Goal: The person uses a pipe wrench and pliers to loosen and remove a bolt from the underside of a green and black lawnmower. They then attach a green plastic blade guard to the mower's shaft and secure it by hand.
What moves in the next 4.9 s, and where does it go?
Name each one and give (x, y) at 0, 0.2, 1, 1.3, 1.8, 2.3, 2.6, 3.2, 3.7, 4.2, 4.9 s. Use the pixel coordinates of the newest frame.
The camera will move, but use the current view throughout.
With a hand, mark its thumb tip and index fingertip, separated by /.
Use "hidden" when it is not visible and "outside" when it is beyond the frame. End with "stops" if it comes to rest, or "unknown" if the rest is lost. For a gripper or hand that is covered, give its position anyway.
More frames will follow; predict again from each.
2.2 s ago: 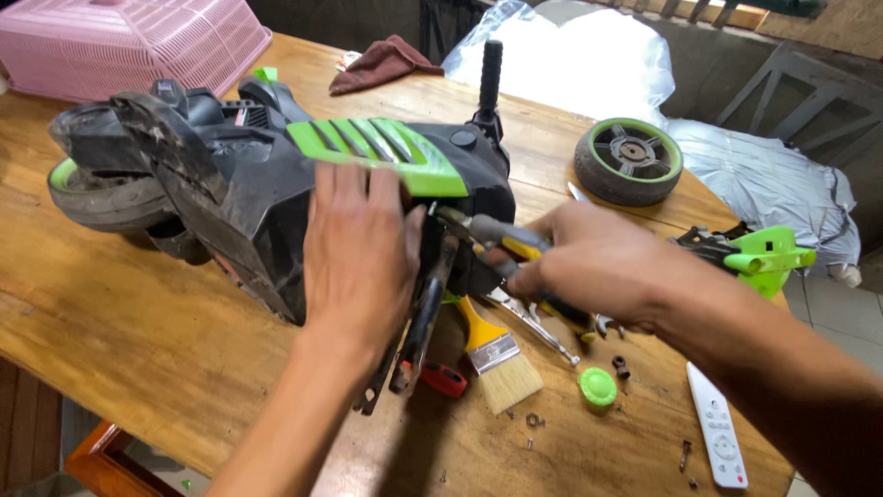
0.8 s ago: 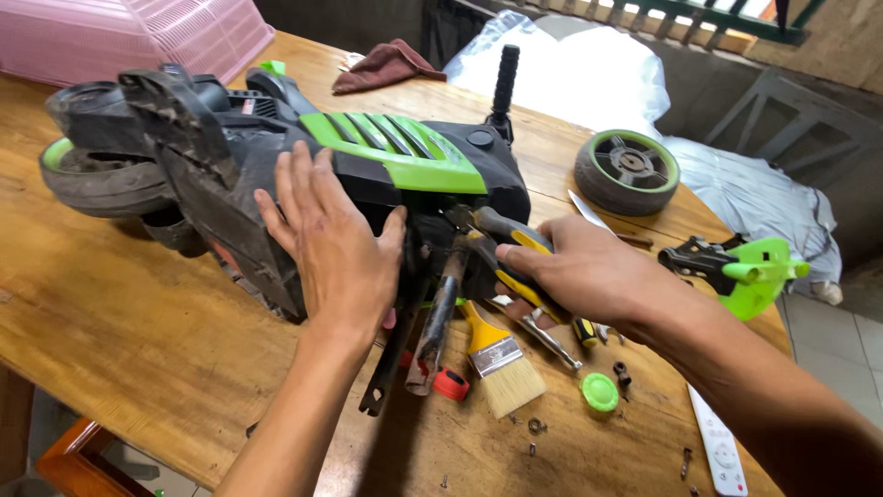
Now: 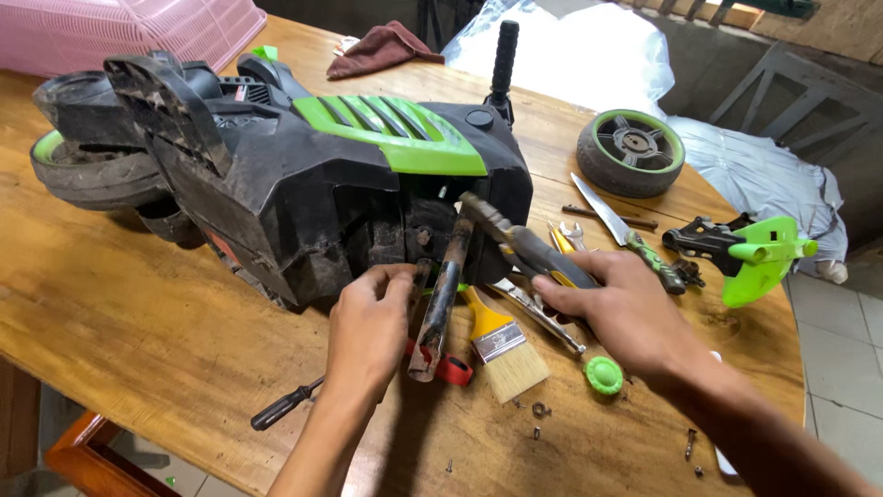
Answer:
green and black toy motorcycle body: (297, 179) (297, 179) (297, 179) (298, 182) (299, 180) (289, 166) (288, 166) (284, 181) (272, 186) (196, 115) (293, 108)
yellow and grey pliers: (521, 248) (551, 269) (515, 356) (515, 367) stops
left hand: (401, 272)/(405, 272) (402, 282)/(403, 272) (381, 306)/(411, 333) (369, 285)/(382, 284) (367, 271)/(374, 275) (350, 254)/(340, 278) (348, 260)/(343, 276) (351, 272)/(361, 277) (366, 280)/(378, 266) (285, 220)/(302, 212) (271, 193)/(176, 113)
right hand: (536, 283)/(550, 303) (557, 311)/(552, 314) (500, 350)/(522, 341) (483, 256)/(544, 213) (461, 244)/(502, 203) (463, 227)/(503, 161) (483, 239)/(503, 202) (445, 208)/(457, 109) (445, 184)/(426, 121) (436, 121)/(420, 67) (411, 206)/(413, 192)

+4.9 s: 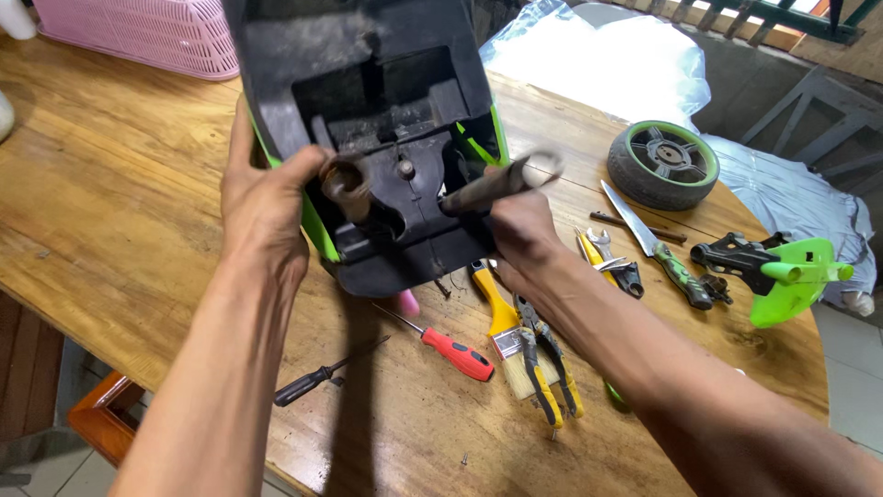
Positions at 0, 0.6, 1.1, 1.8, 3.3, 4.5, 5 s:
green and black toy motorcycle body: (362, 83) (452, 97) (493, 109) (541, 123) (529, 160) (537, 128) (537, 129)
left hand: (330, 166)/(244, 84) (354, 133)/(334, 52) (419, 135)/(390, 78) (502, 125)/(493, 125) (479, 320)/(475, 293) (520, 229)/(518, 239) (495, 210)/(510, 227)
right hand: (457, 189)/(460, 177) (503, 197)/(477, 199) (505, 219)/(474, 214) (469, 250)/(441, 244) (649, 227)/(628, 227) (508, 148)/(515, 98) (527, 199)/(532, 195)

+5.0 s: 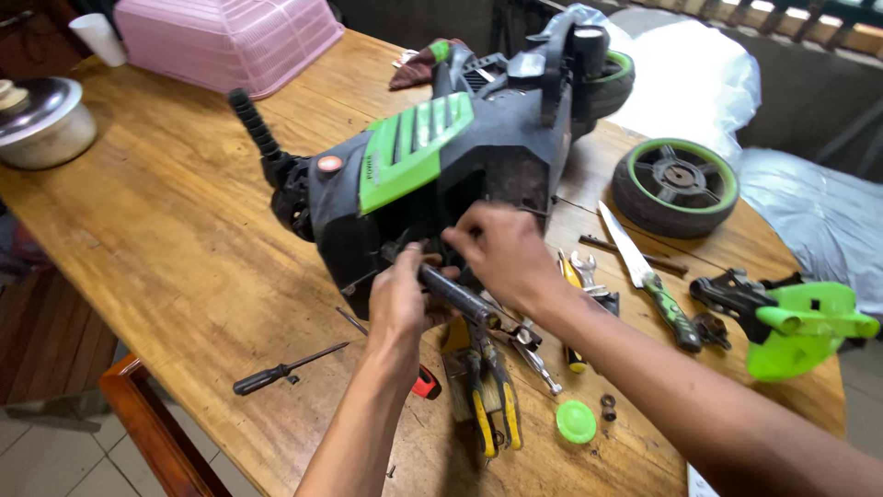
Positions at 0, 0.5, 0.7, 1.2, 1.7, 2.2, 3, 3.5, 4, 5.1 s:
left hand: (413, 245)/(440, 261) (401, 243)/(437, 281) (392, 236)/(431, 274) (333, 273)/(358, 293) (274, 261)/(292, 276) (333, 195)/(353, 204) (334, 188)/(360, 191) (336, 184)/(361, 186) (336, 182)/(364, 185) (318, 212)/(350, 210)
right hand: (449, 235)/(462, 230) (420, 247)/(428, 251) (414, 244)/(428, 248) (407, 250)/(427, 247) (412, 247)/(429, 254) (413, 255)/(430, 254) (411, 250)/(428, 260) (417, 244)/(435, 266) (419, 238)/(432, 262) (420, 252)/(438, 264)

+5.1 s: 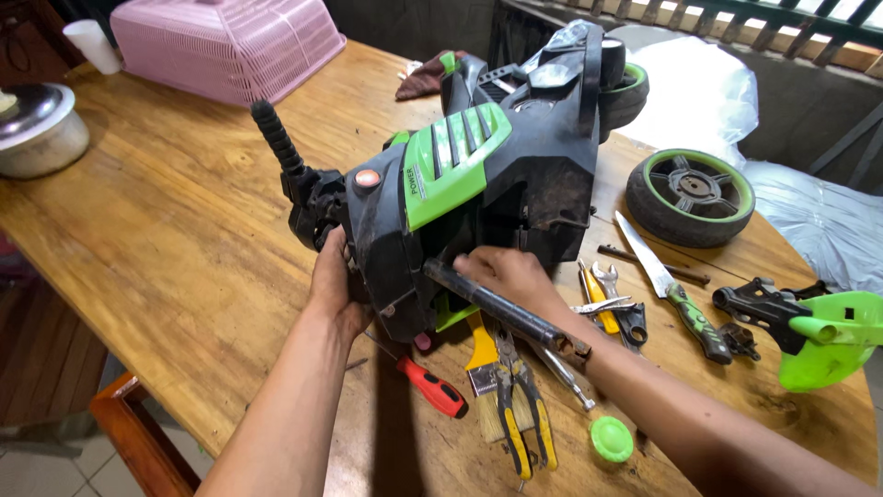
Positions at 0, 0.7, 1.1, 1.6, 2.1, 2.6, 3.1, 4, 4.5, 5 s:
green and black toy motorcycle body: (493, 173) (491, 170) (486, 163) (493, 169) (498, 174) (504, 170) (500, 170) (499, 172) (482, 169) (473, 171)
left hand: (351, 219)/(384, 217) (342, 213)/(367, 228) (330, 206)/(271, 157) (348, 220)/(279, 164) (362, 227)/(281, 175) (362, 220)/(285, 167) (365, 221)/(284, 171) (362, 223)/(284, 172) (351, 212)/(274, 166) (333, 204)/(284, 158)
right hand: (458, 260)/(473, 272) (458, 267)/(467, 253) (453, 259)/(466, 253) (464, 261)/(474, 254) (480, 269)/(487, 262) (486, 260)/(493, 253) (483, 255)/(503, 249) (491, 250)/(497, 260) (467, 250)/(469, 273) (441, 261)/(451, 262)

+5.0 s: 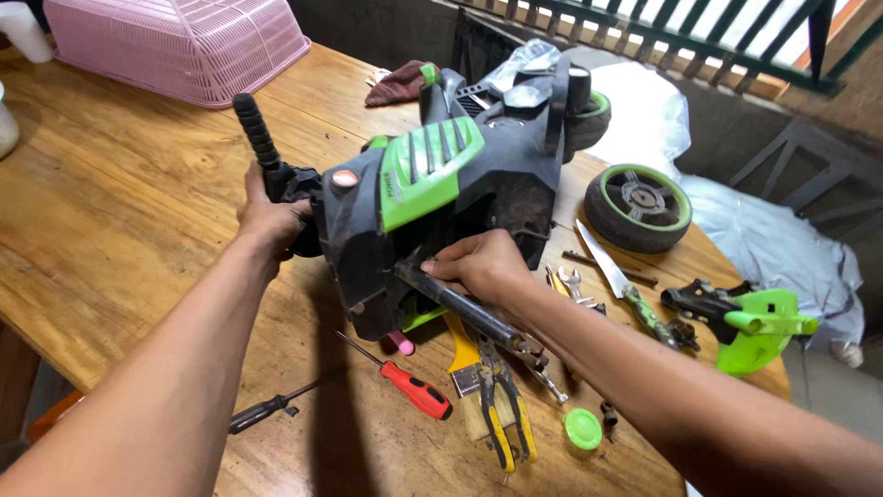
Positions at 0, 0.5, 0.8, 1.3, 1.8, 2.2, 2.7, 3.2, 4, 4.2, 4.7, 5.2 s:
green and black toy motorcycle body: (455, 182) (443, 179) (437, 184) (432, 189) (429, 190) (425, 190) (421, 195) (420, 191) (408, 193) (413, 188) (401, 191) (409, 191)
left hand: (316, 210)/(264, 163) (309, 203)/(241, 149) (299, 200)/(247, 143) (299, 193)/(248, 145) (300, 196)/(253, 145) (292, 194)/(246, 149) (292, 195)/(251, 147) (290, 185)/(249, 137) (287, 184)/(250, 136) (287, 186)/(251, 136) (286, 185)/(248, 136) (294, 184)/(257, 135)
right hand: (426, 267)/(435, 267) (414, 257)/(419, 280) (410, 270)/(418, 271) (405, 260)/(402, 272) (386, 269)/(387, 282) (386, 280)/(399, 279) (384, 276)/(401, 277) (410, 258)/(399, 268) (387, 268)/(386, 288) (395, 249)/(382, 264) (374, 247)/(362, 270) (381, 257)/(374, 275)

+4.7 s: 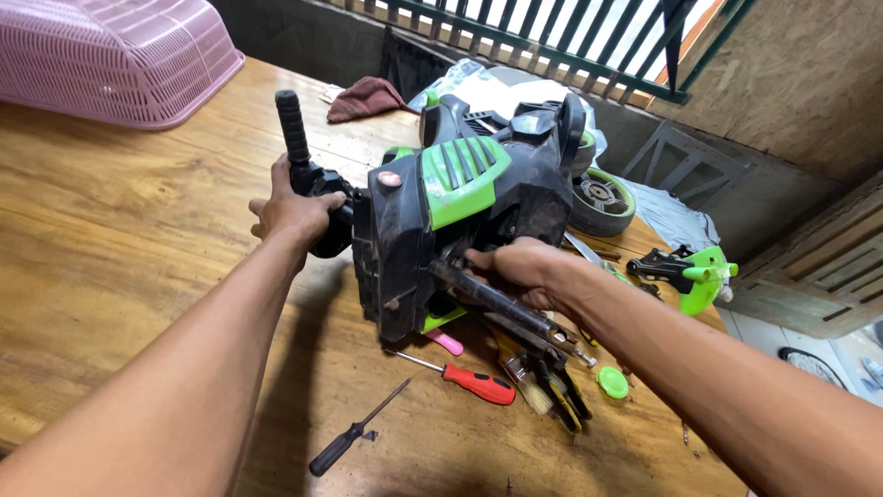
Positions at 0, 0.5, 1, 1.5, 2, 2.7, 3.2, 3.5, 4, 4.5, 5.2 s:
left hand: (341, 205)/(286, 159) (346, 204)/(293, 157) (352, 211)/(300, 185) (313, 195)/(260, 200) (363, 221)/(302, 189) (358, 213)/(297, 184) (357, 216)/(297, 190) (358, 214)/(298, 187) (360, 215)/(301, 189) (359, 216)/(298, 189) (381, 314)/(384, 306)
right hand: (462, 249)/(458, 272) (466, 258)/(459, 276) (465, 266)/(466, 283) (466, 267)/(468, 286) (481, 279)/(483, 280) (480, 280)/(481, 273) (475, 274)/(473, 276) (472, 264)/(471, 285) (475, 284)/(477, 285) (480, 283)/(480, 284) (468, 271)/(469, 287)

